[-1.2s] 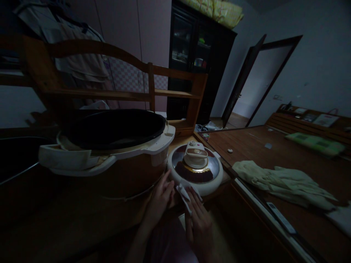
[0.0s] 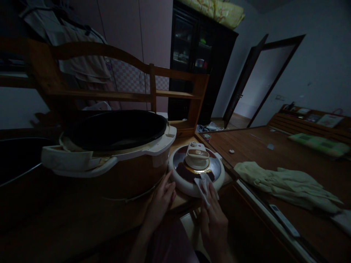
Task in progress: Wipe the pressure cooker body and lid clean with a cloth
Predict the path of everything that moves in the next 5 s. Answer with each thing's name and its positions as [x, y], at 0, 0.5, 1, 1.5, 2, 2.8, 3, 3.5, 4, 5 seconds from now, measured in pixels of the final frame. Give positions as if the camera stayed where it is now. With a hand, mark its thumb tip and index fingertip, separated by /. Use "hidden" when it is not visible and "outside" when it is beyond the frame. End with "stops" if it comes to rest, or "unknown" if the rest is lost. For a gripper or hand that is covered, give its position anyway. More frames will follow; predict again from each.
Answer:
white wiping cloth: [205, 186] [188, 189] [191, 191] [218, 185] [221, 183] [215, 186] [218, 182] [216, 184] [215, 186] [225, 190]
right hand: [204, 206]/[202, 187] [191, 211]/[183, 191] [197, 212]/[190, 193] [219, 202]/[215, 186] [220, 196]/[220, 181] [211, 203]/[212, 186] [216, 193]/[216, 178] [212, 201]/[212, 184] [211, 204]/[212, 186] [219, 207]/[221, 190]

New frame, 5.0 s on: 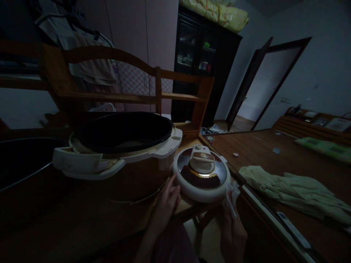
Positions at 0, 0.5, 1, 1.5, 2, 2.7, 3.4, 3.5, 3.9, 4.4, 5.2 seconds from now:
white wiping cloth: [232, 196] [222, 189] [220, 191] [220, 192] [215, 194] [213, 195] [208, 189] [198, 192] [190, 196] [221, 188] [196, 190]
right hand: [226, 213]/[227, 195] [217, 206]/[218, 188] [215, 208]/[217, 191] [215, 210]/[217, 192] [211, 214]/[211, 195] [211, 216]/[209, 197] [205, 208]/[203, 189] [197, 213]/[192, 193] [196, 219]/[188, 198] [221, 205]/[217, 189] [196, 211]/[192, 191]

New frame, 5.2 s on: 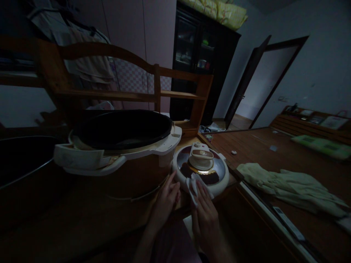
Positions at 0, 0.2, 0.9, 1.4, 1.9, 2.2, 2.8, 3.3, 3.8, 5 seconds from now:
white wiping cloth: [195, 186] [188, 188] [224, 184] [226, 177] [225, 179] [225, 191] [225, 197] [248, 204] stops
round pressure cooker lid: [201, 169] [201, 169] [201, 169] [201, 169] [201, 169] [201, 169] [201, 169] [201, 168] [200, 168] [217, 161]
left hand: [180, 182]/[177, 172] [180, 182]/[177, 172] [179, 181]/[176, 172] [179, 181]/[176, 172] [179, 181]/[176, 172] [180, 181]/[176, 172] [195, 170]/[190, 157] [218, 155]/[198, 144] [215, 157]/[201, 148] [232, 152]/[218, 140]
right hand: [196, 206]/[191, 187] [191, 209]/[184, 189] [226, 201]/[222, 186] [226, 185]/[225, 173] [224, 199]/[224, 185] [223, 206]/[224, 190] [224, 211]/[221, 195] [250, 220]/[243, 201] [246, 215]/[241, 204] [249, 218]/[240, 203]

